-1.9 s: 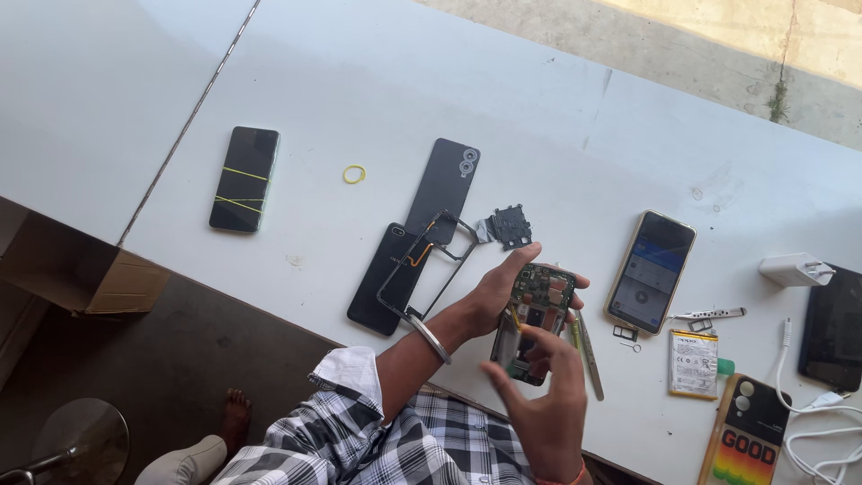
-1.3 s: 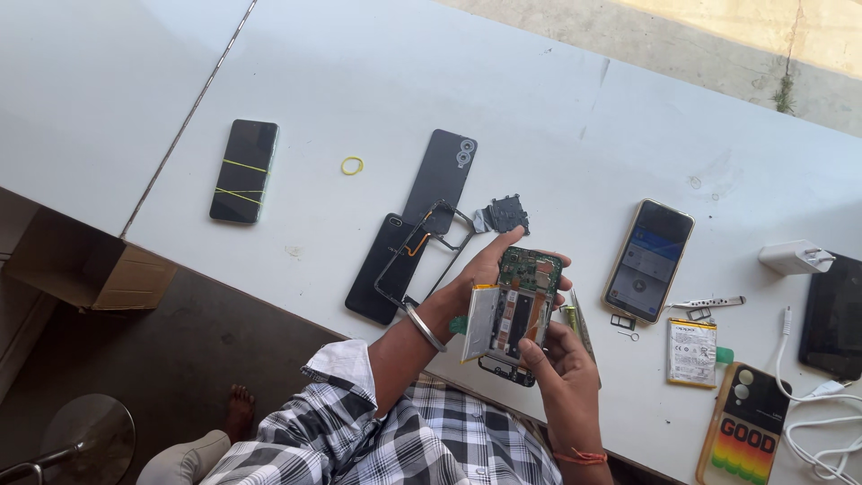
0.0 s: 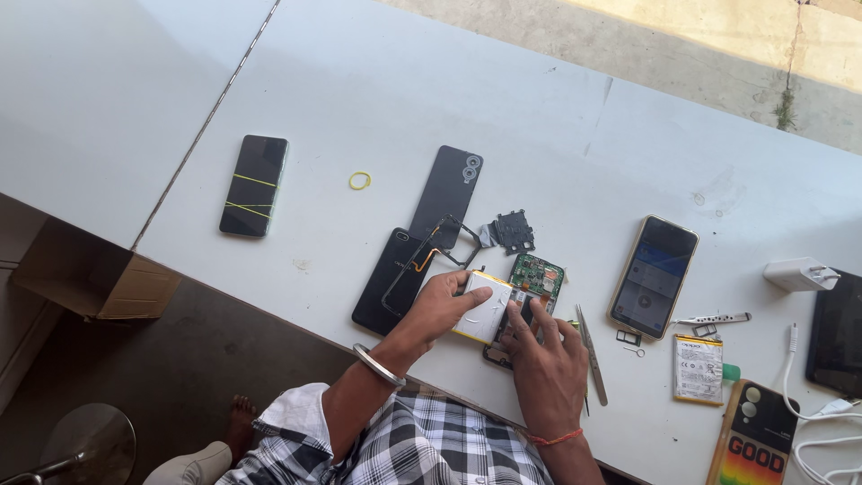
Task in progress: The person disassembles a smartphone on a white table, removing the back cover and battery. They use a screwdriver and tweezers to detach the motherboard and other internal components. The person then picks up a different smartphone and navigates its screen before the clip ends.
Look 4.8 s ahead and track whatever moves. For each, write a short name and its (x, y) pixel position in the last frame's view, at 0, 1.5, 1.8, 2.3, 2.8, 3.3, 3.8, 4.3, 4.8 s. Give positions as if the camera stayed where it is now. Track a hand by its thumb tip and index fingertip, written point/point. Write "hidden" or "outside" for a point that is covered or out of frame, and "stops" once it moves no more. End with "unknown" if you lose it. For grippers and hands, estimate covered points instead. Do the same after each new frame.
opened smartphone with green motherboard: (525, 310) (544, 304) stops
silver phone battery with yellow edges: (482, 307) (408, 304) (418, 305) (443, 309) (397, 342) (370, 334) (516, 345) (510, 345) (513, 339)
black plastic phone mid-frame: (431, 271) (524, 294) (585, 242) (568, 196) stops
smartphone in gold-edged case: (653, 276) (653, 276) (653, 276) (655, 273) (401, 222) (319, 247) stops
left hand: (489, 290)/(493, 285) (402, 281)/(416, 278) (443, 297)/(424, 278) (471, 307)/(450, 284) (421, 367)/(407, 312) (388, 337)/(383, 301) (522, 326)/(533, 316) (515, 310)/(509, 305) (503, 307)/(502, 286)
right hand: (507, 342)/(512, 308) (539, 308)/(546, 315) (617, 235)/(631, 235) (609, 276)/(693, 270) (407, 263)/(451, 197) (358, 280)/(396, 257) (522, 365)/(510, 359) (517, 352)/(515, 343) (516, 339)/(514, 335)

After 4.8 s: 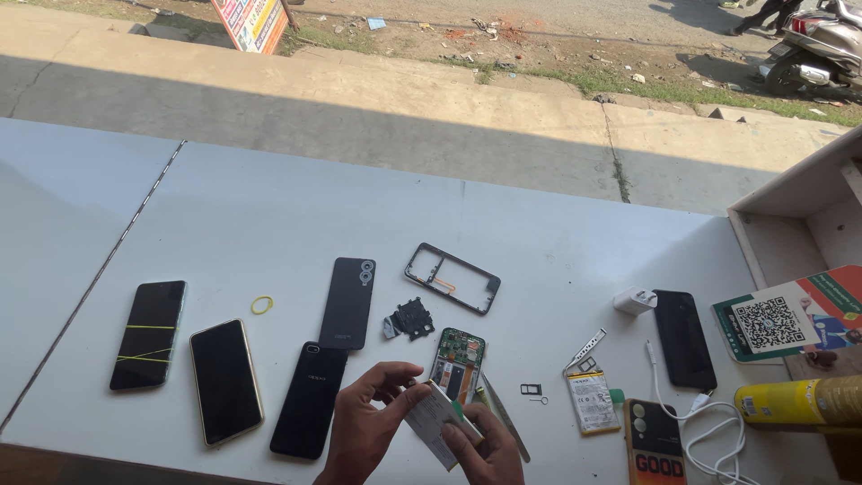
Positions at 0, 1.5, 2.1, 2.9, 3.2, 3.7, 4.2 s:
silver phone battery with yellow edges: (443, 423) (465, 428) (471, 433) (464, 429) (463, 430) (445, 423) (377, 411)
left hand: (423, 393)/(419, 372) (434, 410)/(440, 394) (433, 405)/(436, 399) (430, 402)/(436, 402) (426, 401)/(430, 399) (411, 389)/(415, 394) (395, 388)/(391, 352)
right hand: (448, 422)/(447, 419) (484, 429)/(477, 417) (487, 426)/(483, 421) (478, 426)/(479, 414) (473, 426)/(476, 416) (452, 425)/(460, 410) (517, 430)/(525, 418)

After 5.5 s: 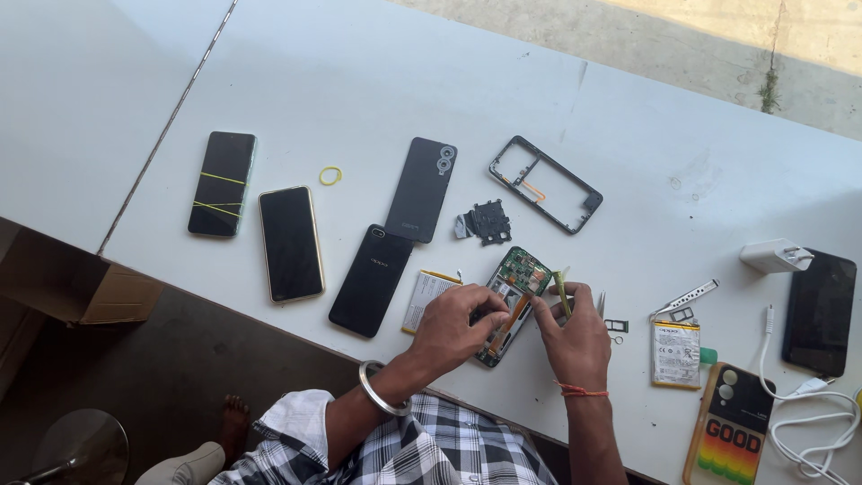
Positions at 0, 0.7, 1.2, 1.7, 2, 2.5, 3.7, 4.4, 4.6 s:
opened smartphone with green motherboard: (508, 306) (508, 302) (508, 307) (509, 305) (510, 303) (513, 303) (510, 303) (507, 327) (506, 328)
yellow-green screwdriver: (563, 296) (549, 285) (538, 280) (548, 277) (548, 282) (548, 284) (600, 283) (550, 287) (548, 286)
left hand: (507, 318)/(502, 315) (517, 309)/(509, 302) (510, 300)/(503, 299) (515, 320)/(497, 299) (520, 348)/(490, 334) (520, 338)/(497, 314) (500, 276)/(494, 262) (497, 301)/(489, 265) (497, 300)/(495, 271)
right hand: (534, 301)/(557, 297) (532, 295)/(557, 264) (522, 302)/(550, 259) (519, 303)/(549, 260) (520, 303)/(550, 259) (526, 302)/(552, 257) (596, 310)/(587, 293) (518, 329)/(553, 319) (522, 327)/(552, 315)

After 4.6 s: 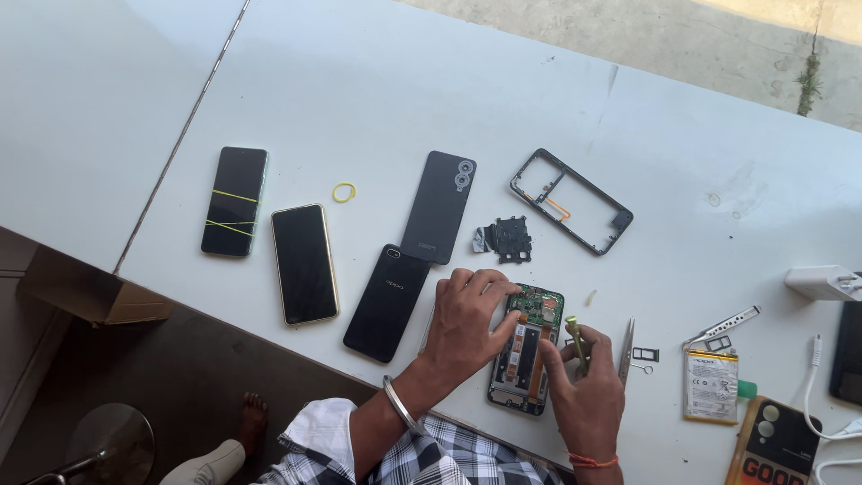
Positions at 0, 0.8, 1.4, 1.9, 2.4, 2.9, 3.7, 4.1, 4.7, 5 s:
yellow-green screwdriver: (578, 342) (567, 334) (635, 322) (630, 329) (626, 336) (631, 330) (592, 293) (573, 286) (559, 258) (557, 258)
left hand: (517, 319)/(515, 289) (531, 325)/(523, 276) (531, 355)/(530, 301) (550, 351)/(562, 307) (549, 349)/(543, 310) (563, 370)/(553, 316) (518, 435)/(538, 348) (520, 434)/(537, 360) stops
right hand: (543, 346)/(574, 333) (532, 343)/(568, 320) (652, 321)/(661, 299) (633, 331)/(669, 317) (634, 337)/(670, 321) (637, 332)/(673, 320) (595, 292)/(624, 275) (572, 288)/(591, 260) (547, 247)/(566, 218) (546, 259)/(563, 219)

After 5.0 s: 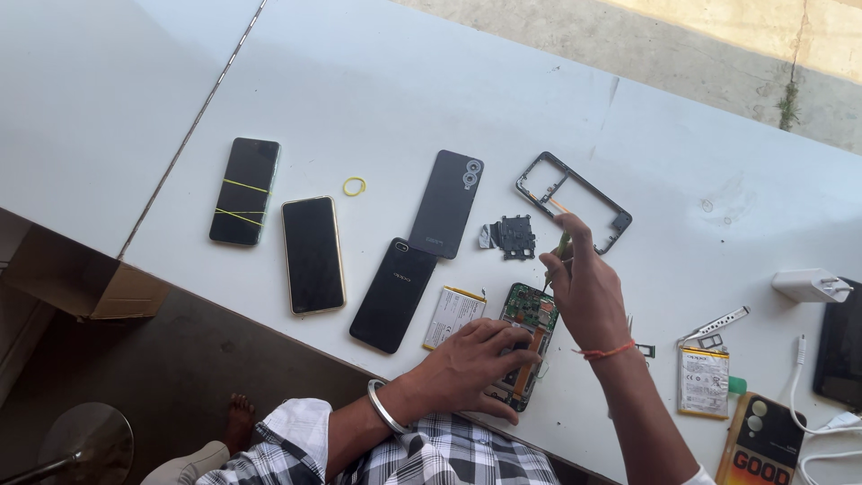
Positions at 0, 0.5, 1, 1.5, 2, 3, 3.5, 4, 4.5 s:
yellow-green screwdriver: (558, 257) (569, 262) (532, 311) (526, 304) (555, 301) (585, 364) (552, 335) stops
left hand: (515, 430)/(535, 356) (516, 428)/(533, 355) (519, 368)/(511, 280) (518, 380)/(521, 274) (522, 330)/(525, 270) (485, 280)/(484, 274) (523, 323)/(525, 290) (522, 320)/(530, 285) (529, 296)/(526, 290)
right hand: (547, 258)/(565, 220) (562, 258)/(582, 224) (519, 315)/(526, 300) (520, 306)/(529, 296) (543, 297)/(539, 298) (557, 349)/(558, 347) (500, 359)/(562, 315) stops

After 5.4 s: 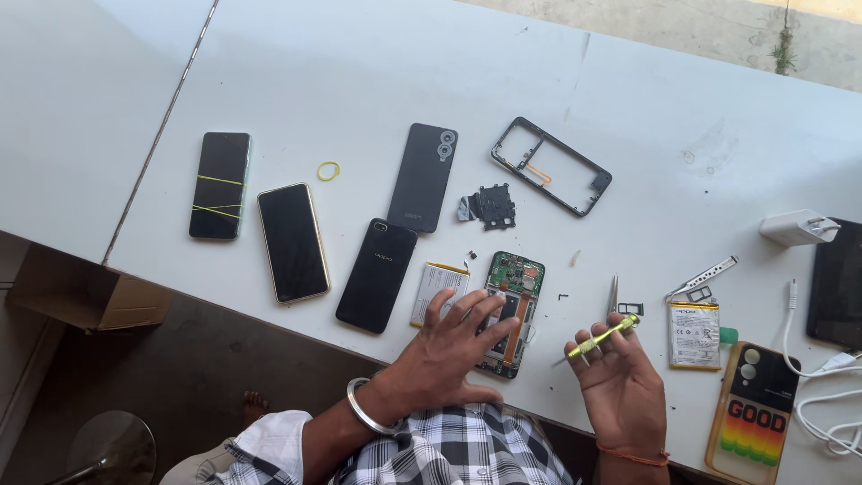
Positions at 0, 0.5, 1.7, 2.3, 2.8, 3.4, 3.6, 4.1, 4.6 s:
opened smartphone with green motherboard: (506, 314) (514, 304) (521, 290) stops
yellow-green screwdriver: (599, 338) (538, 284) (562, 336) (550, 376) (591, 346) (551, 292) (552, 292) (552, 292) (564, 286)
left hand: (501, 407)/(513, 326) (511, 379)/(514, 334) (522, 362)/(516, 320) (519, 364)/(517, 319) (531, 330)/(517, 307) (521, 291)/(509, 287) (537, 312)/(507, 305) (499, 305)/(484, 307) (512, 310)/(495, 259)
right hand: (615, 341)/(609, 323) (532, 289)/(541, 283) (549, 340)/(559, 335) (541, 377)/(553, 368) (569, 341)/(568, 336) (538, 297)/(539, 259) (544, 301)/(539, 258) (534, 300)/(539, 257) (527, 288)/(561, 280)

